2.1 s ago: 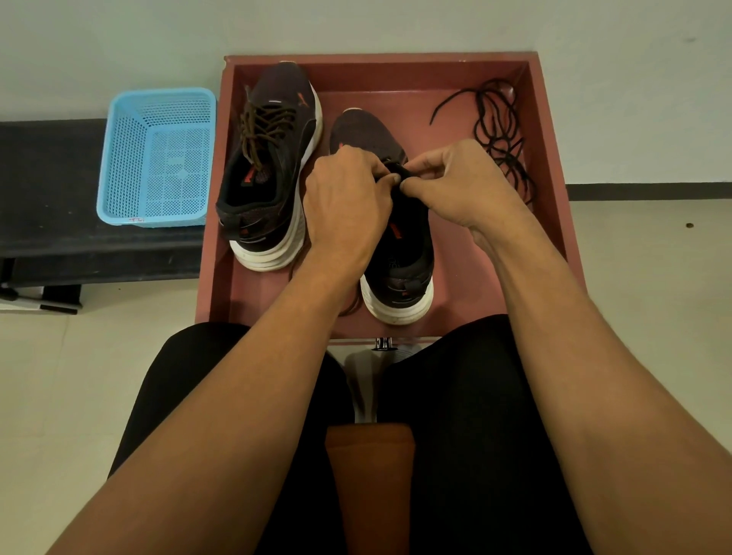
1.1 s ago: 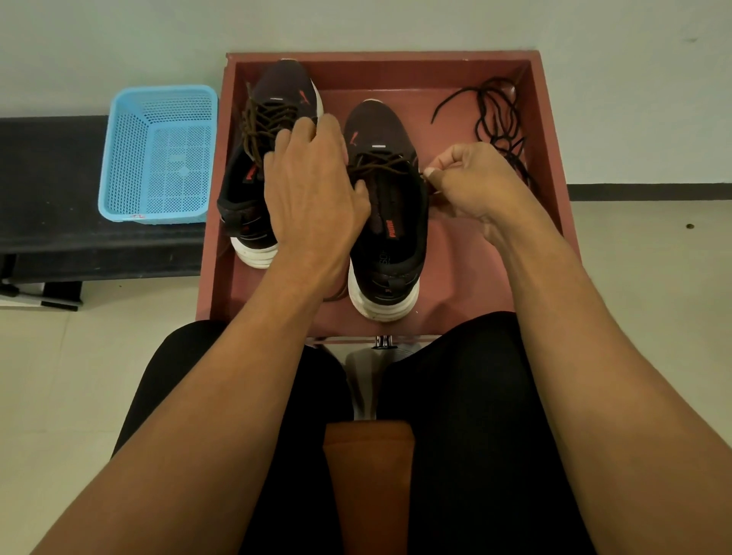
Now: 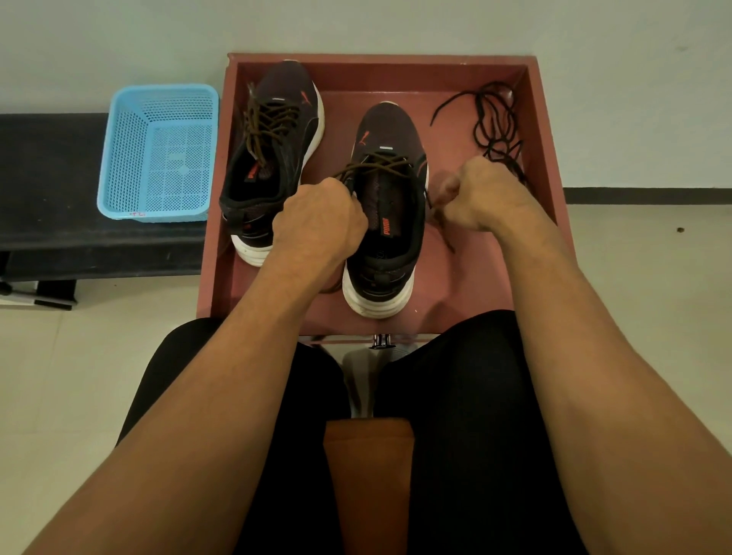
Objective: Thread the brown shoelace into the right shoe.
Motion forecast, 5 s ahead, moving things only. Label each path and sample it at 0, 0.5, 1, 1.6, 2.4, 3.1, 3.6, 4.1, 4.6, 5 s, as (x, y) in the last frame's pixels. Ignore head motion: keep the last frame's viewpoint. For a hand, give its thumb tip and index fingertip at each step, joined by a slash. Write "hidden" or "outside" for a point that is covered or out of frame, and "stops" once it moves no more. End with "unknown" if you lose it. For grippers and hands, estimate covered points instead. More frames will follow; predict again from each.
brown shoelace: (385, 166) (387, 167) (388, 168) (389, 167) (393, 166) (395, 164) (427, 153) (406, 172) (373, 152) (380, 158)
left hand: (352, 191)/(335, 210) (352, 195)/(335, 207) (353, 192)/(334, 205) (354, 195)/(342, 204) (351, 200)/(338, 201) (377, 186)/(349, 174) (419, 153)/(389, 230) (356, 161)/(371, 161) (369, 143)/(355, 146) (368, 174)/(352, 172)
right hand: (442, 213)/(436, 207) (448, 226)/(453, 210) (435, 187)/(435, 196) (423, 178)/(422, 180) (447, 210)/(459, 200) (421, 128)/(417, 129) (465, 82)/(458, 60) (423, 140)/(420, 111) (372, 143)/(371, 136) (392, 143)/(383, 141)

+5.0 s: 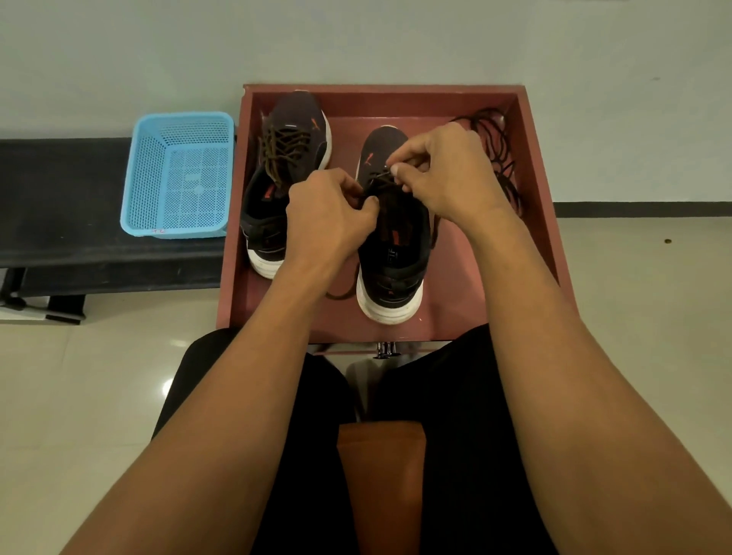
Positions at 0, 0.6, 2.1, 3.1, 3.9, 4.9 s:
brown shoelace: (387, 178) (373, 192) (370, 180) (391, 183) stops
left hand: (376, 193)/(361, 192) (372, 187)/(360, 189) (363, 181)/(368, 191) (343, 192)/(347, 194) (355, 189)/(358, 194) (349, 204)/(352, 205)
right hand: (398, 165)/(389, 164) (378, 193)/(376, 187) (366, 188)/(366, 188) (414, 195)/(438, 205) (407, 204)/(449, 191) (426, 204)/(441, 207)

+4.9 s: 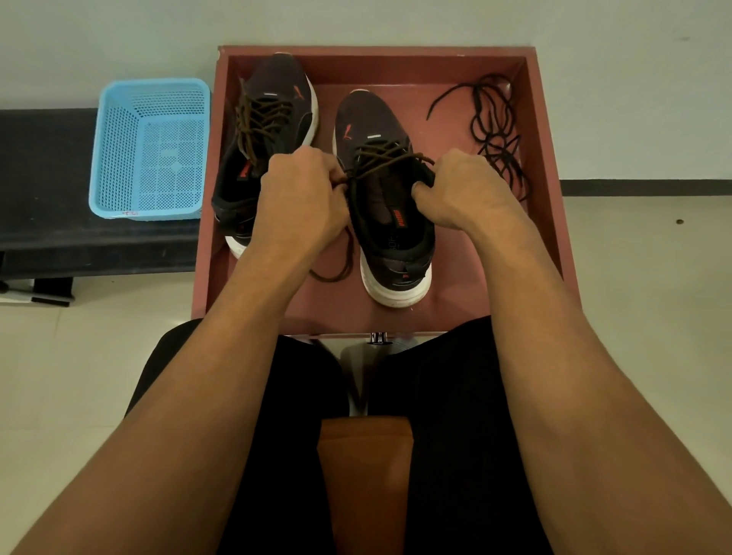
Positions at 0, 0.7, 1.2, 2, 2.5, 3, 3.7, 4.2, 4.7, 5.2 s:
brown shoelace: (383, 160) (384, 154) (383, 154) (379, 152) (373, 157) (369, 151) (333, 166) (354, 144) (387, 134) (384, 145)
left hand: (332, 185)/(336, 185) (339, 173)/(344, 171) (339, 185)/(340, 180) (336, 213)/(329, 202) (324, 201)/(329, 195) (333, 183)/(331, 195) (314, 65)/(327, 120) (309, 93)/(266, 85) (378, 121)/(380, 110) (377, 150)/(381, 149)
right hand: (418, 184)/(435, 188) (417, 194)/(426, 199) (428, 196)/(429, 205) (432, 200)/(426, 211) (430, 196)/(426, 209) (410, 187)/(415, 173) (347, 159)/(342, 165) (394, 137)/(389, 133) (403, 109)/(402, 115) (413, 167)/(408, 165)

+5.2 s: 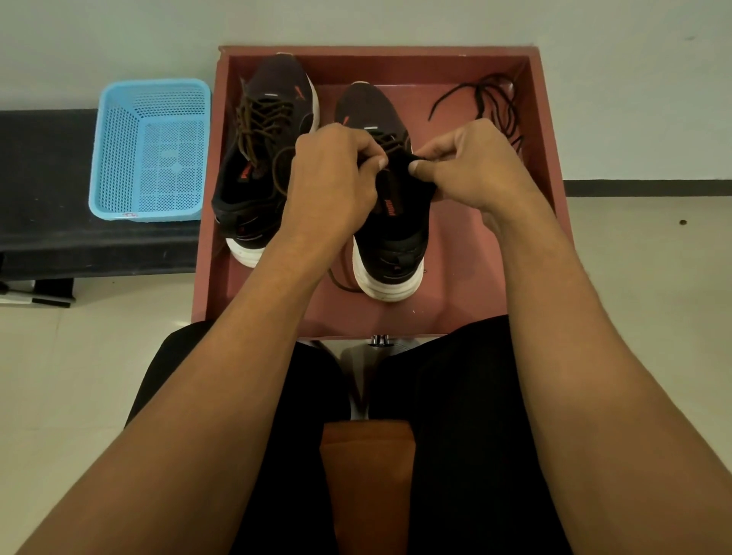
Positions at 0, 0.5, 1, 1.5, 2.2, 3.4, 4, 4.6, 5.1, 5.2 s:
dark sneaker with white sole: (389, 195) (386, 197) (380, 202) (383, 204) (383, 204) (373, 194) (373, 186) stops
brown shoelace: (387, 146) (386, 147) (387, 154) (386, 154) (382, 152) (366, 159) (368, 153) stops
left hand: (379, 152)/(383, 151) (380, 152)/(378, 153) (385, 161)/(385, 154) (384, 171)/(385, 163) (381, 161)/(380, 156) (362, 194)/(310, 140) (350, 182)/(334, 195) (342, 181)/(332, 197) (347, 169)/(334, 208) (341, 171)/(329, 205)
right hand: (415, 168)/(410, 166) (409, 172)/(409, 173) (402, 176)/(400, 174) (399, 177)/(398, 170) (393, 172)/(391, 171) (448, 192)/(449, 200) (407, 177)/(403, 127) (424, 204)/(428, 195) (409, 157)/(403, 160) (429, 170)/(427, 175)

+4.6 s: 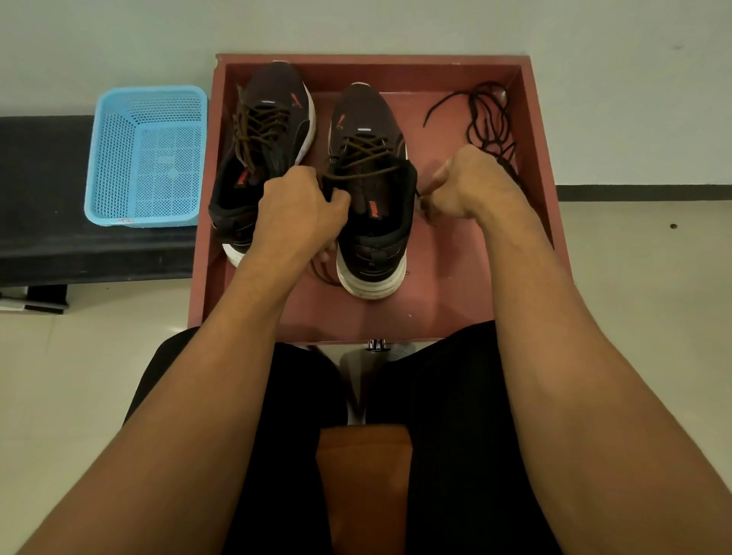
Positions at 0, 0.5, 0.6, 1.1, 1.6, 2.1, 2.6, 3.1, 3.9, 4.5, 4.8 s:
left hand: (338, 186)/(328, 201) (343, 175)/(330, 213) (337, 176)/(325, 209) (336, 176)/(327, 207) (345, 164)/(317, 178) (317, 176)/(322, 189) (331, 158)/(324, 174) (422, 157)/(420, 203) (370, 166)/(362, 181) (334, 133)/(328, 149) (353, 177)/(335, 181)
right hand: (419, 209)/(424, 200) (405, 163)/(398, 166) (424, 175)/(422, 180) (405, 168)/(398, 168) (415, 178)/(415, 186) (420, 175)/(422, 186) (415, 132)/(434, 175) (422, 107)/(441, 132) (391, 127)/(382, 113) (368, 169)/(368, 160) (383, 160)/(386, 159)

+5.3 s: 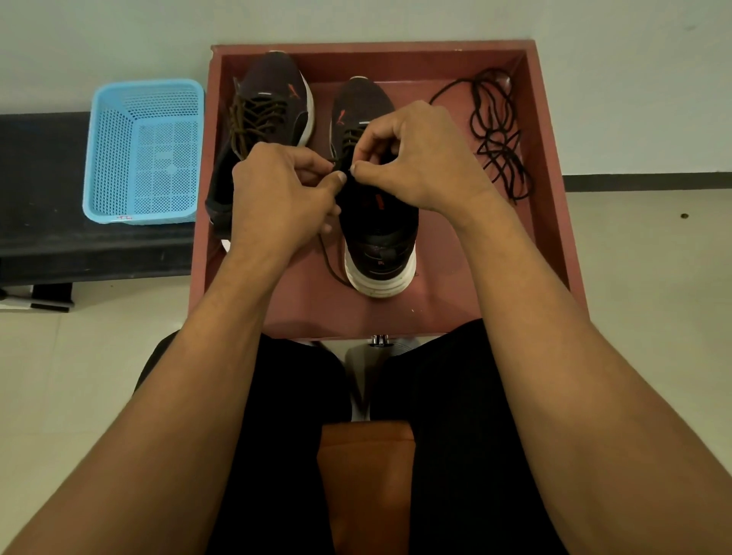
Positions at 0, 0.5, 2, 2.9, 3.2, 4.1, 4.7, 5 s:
dark sneaker with white sole: (375, 192) (374, 191) (379, 180) (379, 180) (380, 179) (382, 176) (384, 174) (384, 169)
brown shoelace: (352, 146) (350, 145) (378, 157) (378, 149) (377, 146) (376, 141) (380, 139) (381, 132)
left hand: (339, 170)/(335, 169) (339, 169)/(332, 168) (318, 175)/(321, 182) (325, 176)/(342, 162) (334, 188)/(344, 192) (338, 192)/(333, 198) (336, 179)/(360, 173) (333, 172)/(358, 169)
right hand: (352, 165)/(354, 166) (348, 171)/(349, 175) (429, 197)/(424, 215) (408, 188)/(430, 208) (410, 187)/(430, 205) (424, 178)/(423, 185) (434, 181)/(425, 189) (426, 177)/(421, 186)

